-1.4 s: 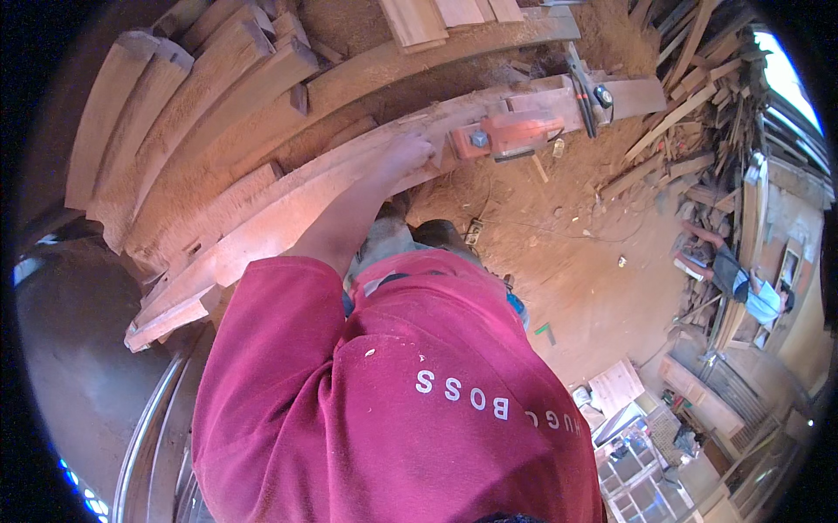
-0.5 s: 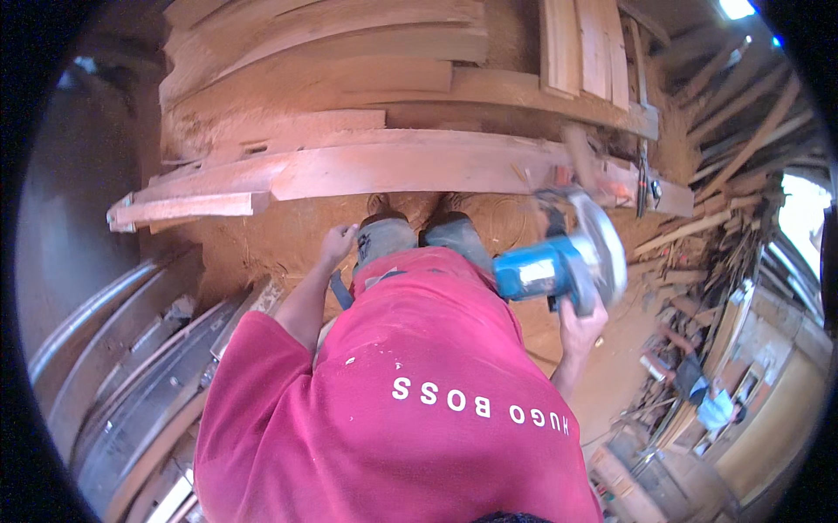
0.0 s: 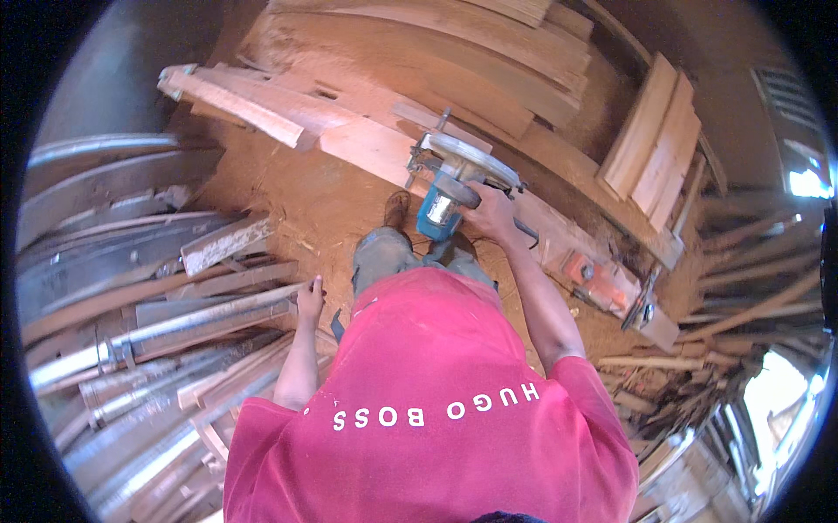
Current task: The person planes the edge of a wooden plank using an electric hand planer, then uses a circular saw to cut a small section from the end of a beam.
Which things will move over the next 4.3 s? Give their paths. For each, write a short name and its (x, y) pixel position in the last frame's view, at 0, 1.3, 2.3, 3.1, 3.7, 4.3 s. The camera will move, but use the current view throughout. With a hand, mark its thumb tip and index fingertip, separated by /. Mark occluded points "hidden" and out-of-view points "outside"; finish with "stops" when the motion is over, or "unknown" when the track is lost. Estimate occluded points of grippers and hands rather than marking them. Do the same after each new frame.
orange electric hand planer: (602, 282) (590, 290) (371, 193) (273, 98) (266, 98) (294, 133)
pale wooden plank: (240, 107) (240, 107) (158, 127) (250, 127) (270, 105) (277, 106)
left hand: (320, 275)/(322, 282) (311, 153)/(293, 160) (139, 182)/(149, 151) (289, 161)/(291, 166) (267, 143)/(265, 148) (228, 98)/(226, 94)
right hand: (460, 208)/(466, 183) (599, 312)/(609, 308) (510, 221)/(509, 222) (397, 93)/(409, 101) (352, 102)/(367, 119) (348, 169)/(357, 167)

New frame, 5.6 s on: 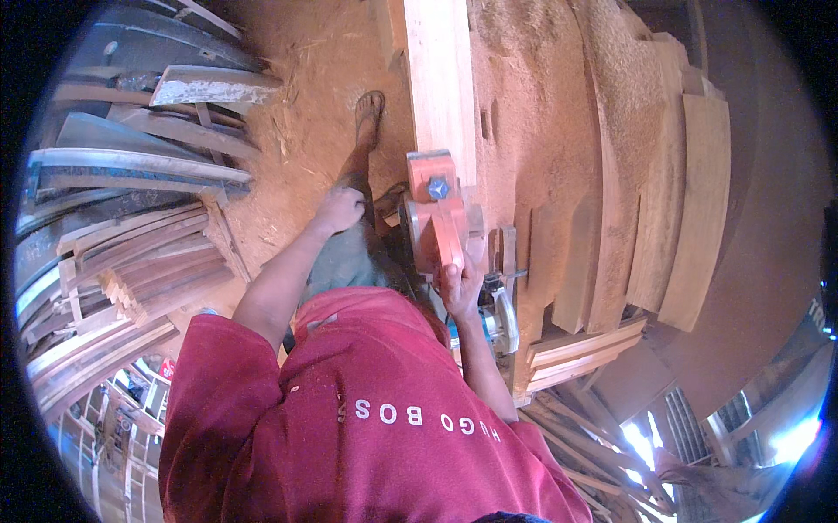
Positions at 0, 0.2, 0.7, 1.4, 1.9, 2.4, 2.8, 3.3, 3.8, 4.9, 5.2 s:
orange electric hand planer: (439, 218) (431, 144) outside outside (444, 228) (429, 54) outside outside (477, 164) (484, 213) (480, 89)
pale wooden plank: (441, 76) (441, 76) (440, 72) (441, 77) (441, 77) (441, 77) (437, 74) (443, 57) (429, 69) (417, 82) (418, 30)
left hand: (359, 206)/(359, 202) (402, 232)/(414, 213) (429, 131)/(402, 98) (335, 142)/(343, 144) (320, 234)/(326, 231) (367, 210)/(358, 198) (425, 141)/(408, 125) (423, 151)/(411, 143) (377, 18)/outside outside outside
right hand: (446, 258)/(441, 250) (443, 178)/(438, 188) outside outside (454, 270)/(446, 264) (435, 71)/(440, 63) outside unknown

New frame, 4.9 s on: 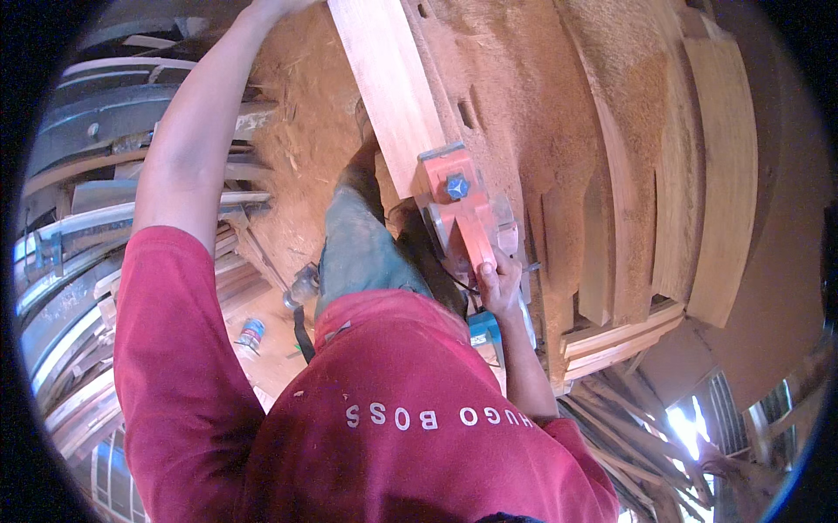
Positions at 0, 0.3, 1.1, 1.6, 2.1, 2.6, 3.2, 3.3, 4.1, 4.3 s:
orange electric hand planer: (467, 217) (424, 88) outside (458, 235) (397, 32) outside (434, 148) (456, 217) outside outside
pale wooden plank: (390, 85) (372, 34) (402, 82) (389, 85) outside (385, 42) (370, 46) (383, 77) (386, 83) (383, 55)
left hand: outside outside (362, 123)/(375, 112) (345, 128)/(370, 127) (381, 147)/(379, 127) (392, 155)/(392, 135) (356, 133)/(377, 129) (358, 132)/(377, 128) (391, 164)/(389, 137) (391, 163)/(392, 138)
right hand: (480, 256)/(474, 244) (438, 102)/(435, 103) outside (471, 279)/(467, 265) (407, 40)/(411, 36) unknown

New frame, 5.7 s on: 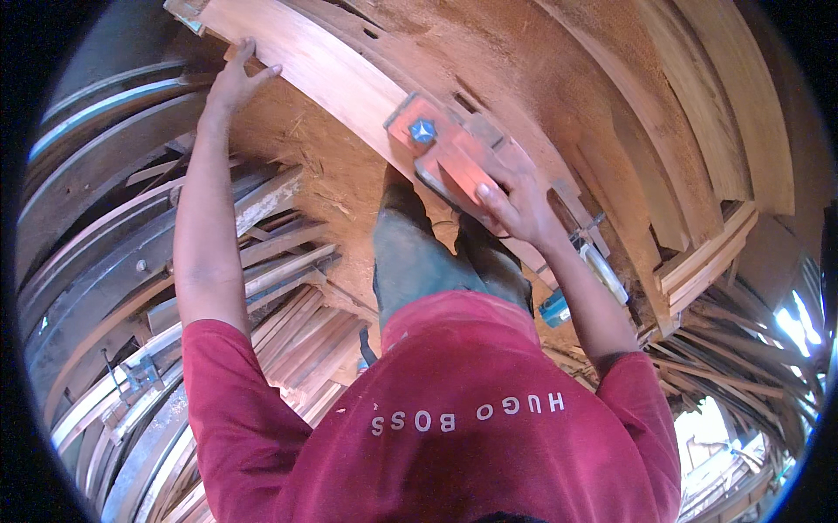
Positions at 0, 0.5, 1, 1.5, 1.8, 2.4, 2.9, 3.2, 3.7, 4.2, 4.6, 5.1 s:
orange electric hand planer: (454, 160) (356, 74) (331, 57) (283, 28) (238, 8) (250, 42) (482, 229) (420, 169) (274, 70) (208, 28) (378, 49) (642, 239)
pale wooden plank: (334, 78) (277, 34) (250, 16) (363, 117) (347, 92) (393, 124) (395, 121) (361, 85) (405, 129) (364, 79) (374, 75) (182, 199)
left hand: (277, 68)/(250, 41) (263, 63)/(257, 40) (372, 142)/(326, 110) (394, 153)/(363, 121) (399, 158)/(365, 121) (353, 154)/(345, 140) (299, 43)/(286, 34) (297, 41)/(288, 36) (363, 150)/(378, 149) (386, 167)/(411, 165) (425, 179)/(431, 173) (209, 300)/(228, 225)
right hand: (482, 187)/(476, 180) (353, 73)/(363, 70) (317, 57)/(334, 56) (259, 17)/(276, 9) outside (210, 13)/(227, 10) (500, 273)/(501, 258) (438, 206)/(442, 186) (264, 58)/(292, 64) (157, 10)/(181, 11) outside/(392, 26) (698, 247)/(665, 236)

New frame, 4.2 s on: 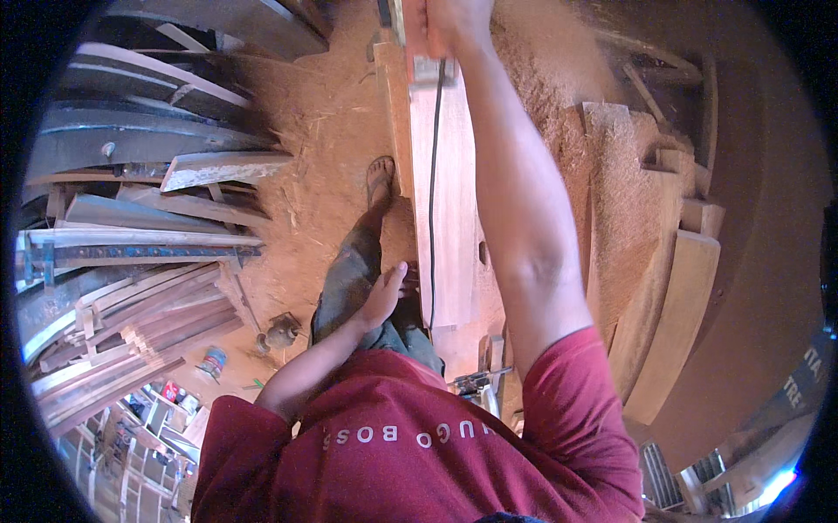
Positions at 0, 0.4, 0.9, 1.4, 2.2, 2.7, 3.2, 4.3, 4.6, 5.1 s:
orange electric hand planer: (427, 29) (524, 252) (546, 413) (538, 412) (517, 404) (462, 355) (455, 348) (460, 295) (466, 191) (465, 12)
pale wooden plank: (443, 183) (452, 189) (504, 460) (533, 518) (451, 312) (443, 261) (440, 262) (438, 208) (434, 265) (432, 186)
left hand: (403, 264)/(415, 269) (420, 289)/(423, 283) (389, 426)/(449, 388) (428, 491)/(487, 429) (414, 323)/(410, 303) (398, 286)/(402, 268) (407, 299)/(401, 275) (403, 300)/(400, 274) (412, 310)/(409, 283) (413, 315)/(407, 292)
right hand: outside (571, 239)/(540, 240) (577, 430)/(559, 415) (571, 431)/(552, 416) (526, 419)/(522, 409) (473, 377)/(460, 366) (458, 376)/(453, 362) (467, 314)/(466, 290) (486, 175)/(476, 176) outside

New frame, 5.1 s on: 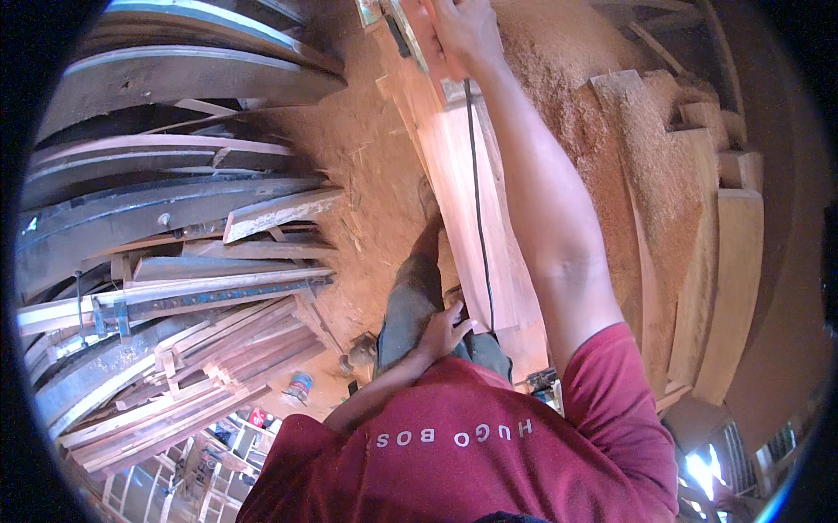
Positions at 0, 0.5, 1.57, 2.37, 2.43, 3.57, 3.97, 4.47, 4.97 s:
orange electric hand planer: (429, 33) (501, 256) (503, 281) (500, 285) (501, 270) (425, 27) (484, 308) (484, 324) (450, 195)
pale wooden plank: (466, 196) (480, 293) (469, 230) (486, 215) (486, 215) (461, 194) (471, 231) (475, 248) (433, 105)
left hand: (472, 320)/(465, 299) (417, 209)/(408, 189) (420, 138)/(406, 91) (424, 158)/(404, 124) (431, 196)/(409, 163) (471, 309)/(464, 277) (422, 243)/(451, 247) stops
right hand: outside (523, 264)/(517, 238) (518, 292)/(513, 267) (513, 301)/(515, 276) (512, 283)/(510, 266) outside (493, 335)/(495, 308) (486, 359)/(486, 348) (456, 227)/(458, 222)

